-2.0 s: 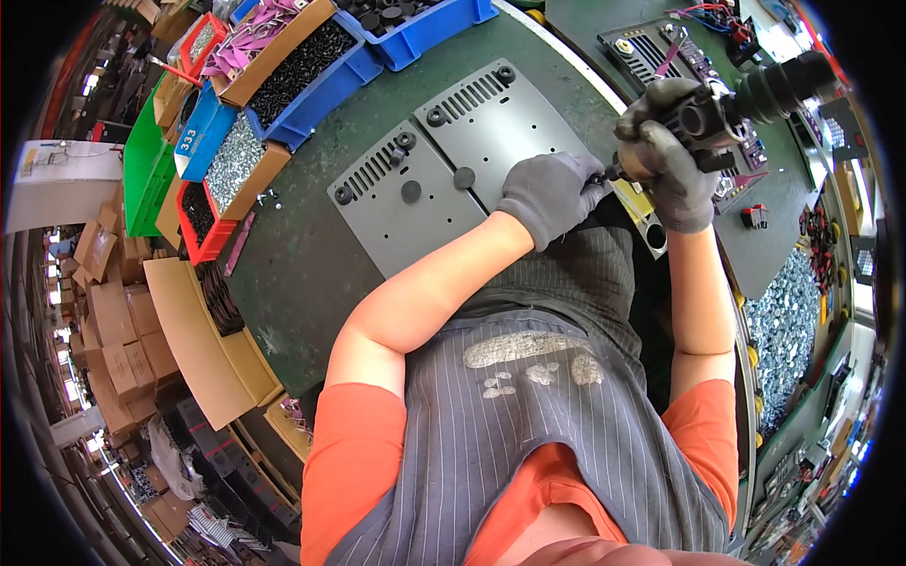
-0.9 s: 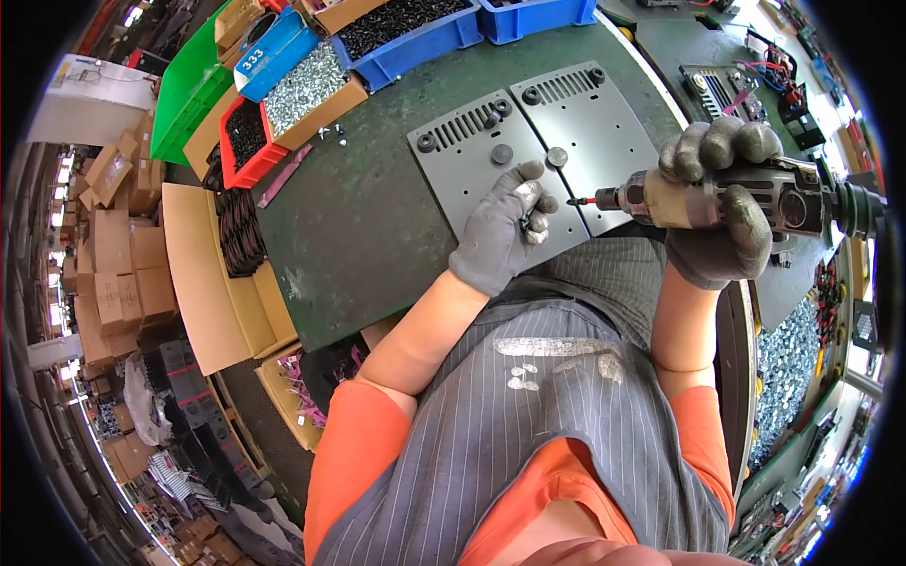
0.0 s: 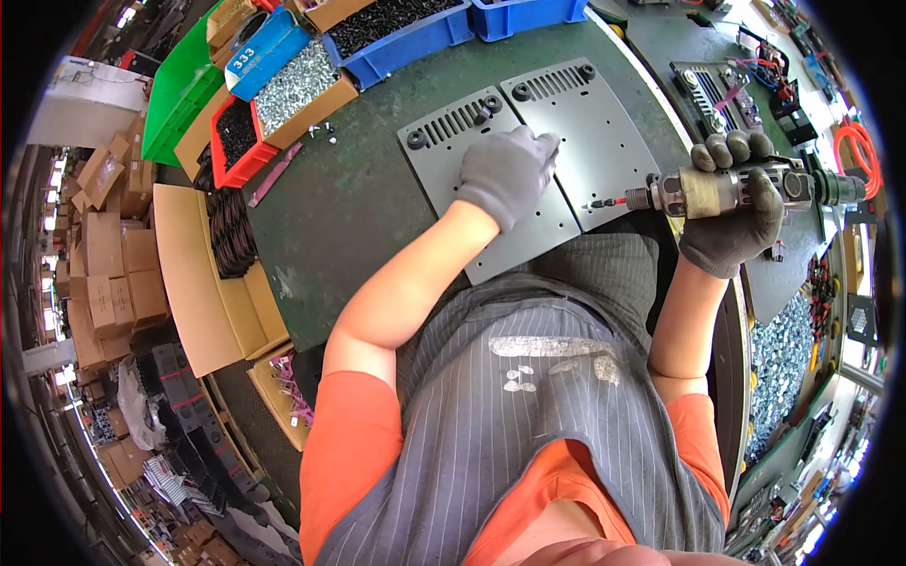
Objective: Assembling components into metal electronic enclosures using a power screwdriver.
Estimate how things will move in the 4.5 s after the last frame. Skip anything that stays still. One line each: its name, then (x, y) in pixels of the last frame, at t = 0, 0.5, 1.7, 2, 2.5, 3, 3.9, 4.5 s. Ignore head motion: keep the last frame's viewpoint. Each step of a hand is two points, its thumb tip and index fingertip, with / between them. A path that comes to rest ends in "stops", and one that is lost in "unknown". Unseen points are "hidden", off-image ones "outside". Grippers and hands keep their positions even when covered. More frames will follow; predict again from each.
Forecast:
pneumatic power screwdriver: (736, 190) (740, 201) (694, 156) (674, 153) (671, 156) (654, 162) (662, 186) (702, 181)
round black rubber foot: (567, 182) (585, 211) stops
handful of small silver screws: hidden hidden (487, 201) (480, 211) (462, 211) (475, 219) (501, 235) hidden
left hand: (557, 161)/(553, 139) (588, 223)/(584, 200) (484, 167)/(503, 150) (474, 180)/(494, 162) (456, 186)/(476, 168) (235, 134)/(241, 122) (496, 200)/(530, 208) (509, 171)/(497, 149)
right hand: (767, 194)/(761, 136) (719, 196)/(730, 146) (696, 168)/(691, 85) (683, 162)/(686, 79) (701, 177)/(684, 84) (680, 171)/(671, 96) (687, 215)/(698, 129) (750, 183)/(738, 118)

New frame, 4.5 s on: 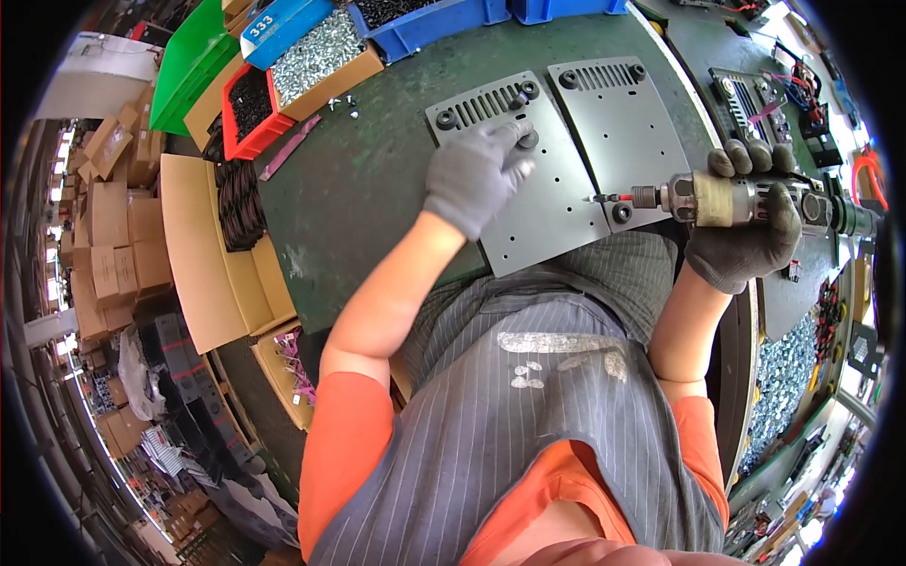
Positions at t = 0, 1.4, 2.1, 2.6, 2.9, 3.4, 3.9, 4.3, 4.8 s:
pneumatic power screwdriver: (743, 201) (706, 166) (733, 231) (742, 196) (734, 213) (682, 229) (620, 225) (612, 194) (642, 314)
round black rubber foot: (527, 137) (591, 223) stops
round black rubber foot: (518, 102) (518, 102) (518, 102) hidden hidden hidden (507, 256) stops
left hand: (543, 162)/(530, 137) (521, 144)/(543, 149) (536, 180)/(571, 184) (562, 146)/(555, 115) (528, 164)/(525, 140) (508, 251)/(499, 225) (519, 270)/(511, 240) (519, 266)/(502, 249) (468, 253)/(520, 245)
right hand: (789, 212)/(785, 144) (636, 195)/(639, 145) (751, 262)/(775, 178) (779, 209)/(773, 139) (761, 222)/(754, 155) (675, 242)/(668, 160) (544, 249)/(568, 179) (518, 240)/(521, 200) (533, 366)/(571, 276)

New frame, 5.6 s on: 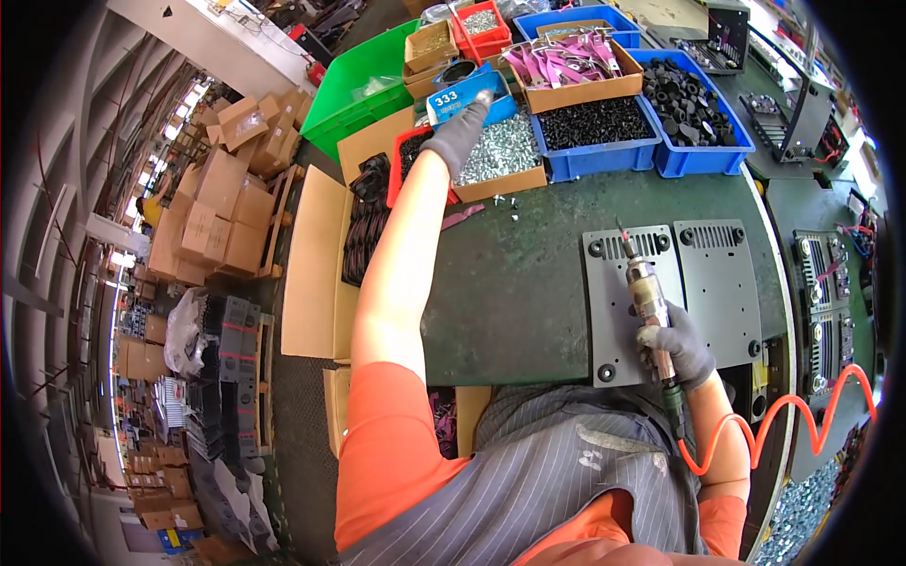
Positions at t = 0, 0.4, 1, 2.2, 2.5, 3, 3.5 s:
pneumatic power screwdriver: (653, 314) (642, 321) (639, 323) (676, 415) (685, 426) (695, 445) (685, 455)
small black screw: hidden hidden hidden (642, 315) (665, 334) (688, 362) (687, 380)
left hand: (486, 102)/(489, 114) (442, 163)/(434, 151) (427, 165)/(426, 161) (624, 300)/(646, 309) (659, 317)/(666, 330) (688, 337)/(693, 346) (633, 303)/(650, 277)
right hand: (644, 336)/(638, 312) (631, 350)/(634, 332) (629, 352)/(627, 326) (660, 461)/(662, 410) (669, 470)/(675, 428) (686, 487)/(677, 442) (670, 485)/(677, 449)

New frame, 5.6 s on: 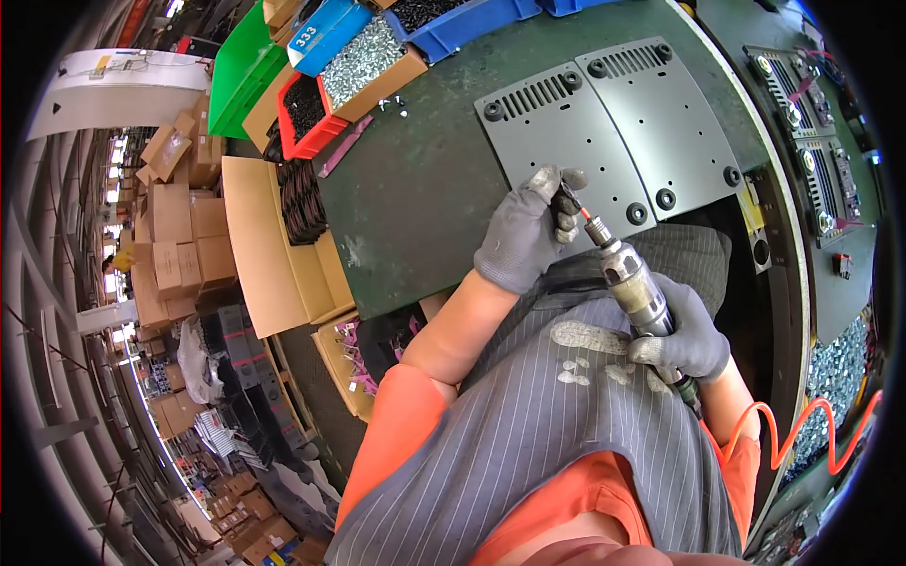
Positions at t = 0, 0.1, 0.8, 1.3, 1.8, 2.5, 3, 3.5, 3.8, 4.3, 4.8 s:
pneumatic power screwdriver: (640, 297) (638, 298) (667, 301) (721, 305) (711, 290) (731, 303) (783, 323) (802, 262) stops
gray L-shaped metal enclosure: (563, 153) (563, 153) (561, 165) (606, 140) (612, 136) (617, 141) (574, 150) (602, 123) (594, 111) (565, 130) (615, 125)
gray L-shaped metal enclosure: (661, 127) (661, 127) (661, 127) (661, 127) (661, 127) (661, 127) (661, 127) (661, 127) (687, 145) (692, 133) (677, 94)
round black rubber foot: (665, 198) (665, 198) (665, 198) (665, 198) (665, 198) (665, 198) (665, 198) (665, 198) (707, 169) hidden hidden
round black rubber foot: (637, 214) (637, 214) (637, 214) (622, 114) (624, 112) (625, 113) (583, 114) hidden hidden hidden hidden
round black rubber foot: (552, 245) (552, 245) (552, 245) hidden hidden hidden (601, 153) hidden hidden hidden hidden
small black screw: (566, 191) (567, 192) (584, 178) (647, 146) (635, 155) hidden hidden hidden hidden hidden hidden
left hand: (543, 168)/(578, 184) (542, 168)/(578, 182) (570, 276)/(558, 261) (594, 184)/(568, 153) (595, 177)/(569, 147) (564, 174)/(555, 148) (495, 267)/(492, 223) (476, 200)/(448, 184) (509, 224)/(472, 182) (547, 244)/(538, 231) (546, 226)/(538, 212)
right hand: (630, 357)/(626, 301) (630, 355)/(626, 298) (660, 356)/(639, 296) (711, 369)/(687, 295) (699, 353)/(672, 288) (716, 367)/(705, 293) (793, 287)/(775, 293) (690, 252)/(672, 244) (666, 260)/(648, 248) (767, 204)/(768, 183) (849, 255)/(868, 233)

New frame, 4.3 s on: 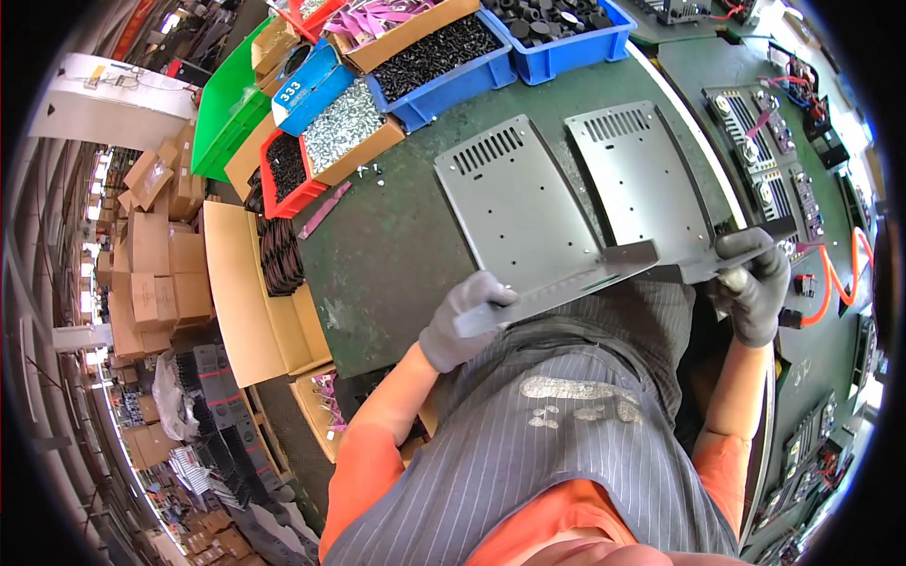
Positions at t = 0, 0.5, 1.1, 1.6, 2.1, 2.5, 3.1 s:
gray L-shaped metal enclosure: (527, 226) (583, 218) (691, 299) stops
gray L-shaped metal enclosure: (651, 201) (639, 162) (639, 162) (639, 162) (673, 185) (676, 196) (725, 222)
red and black power switch: (804, 284) (804, 284) (821, 331) (640, 299) (729, 176) (732, 172) (771, 191)
left hand: (512, 312)/(504, 300) (512, 294)/(504, 281) (569, 369)/(580, 352) (657, 316)/(672, 275) (723, 190)/(717, 163) (739, 189)/(702, 151) (819, 193)/(753, 86)
right hand: (720, 267)/(723, 244) (806, 298)/(828, 273) (802, 325)/(825, 310) (676, 335)/(682, 281) (749, 191)/(740, 173) (739, 173)/(750, 140) (737, 206)/(790, 156)

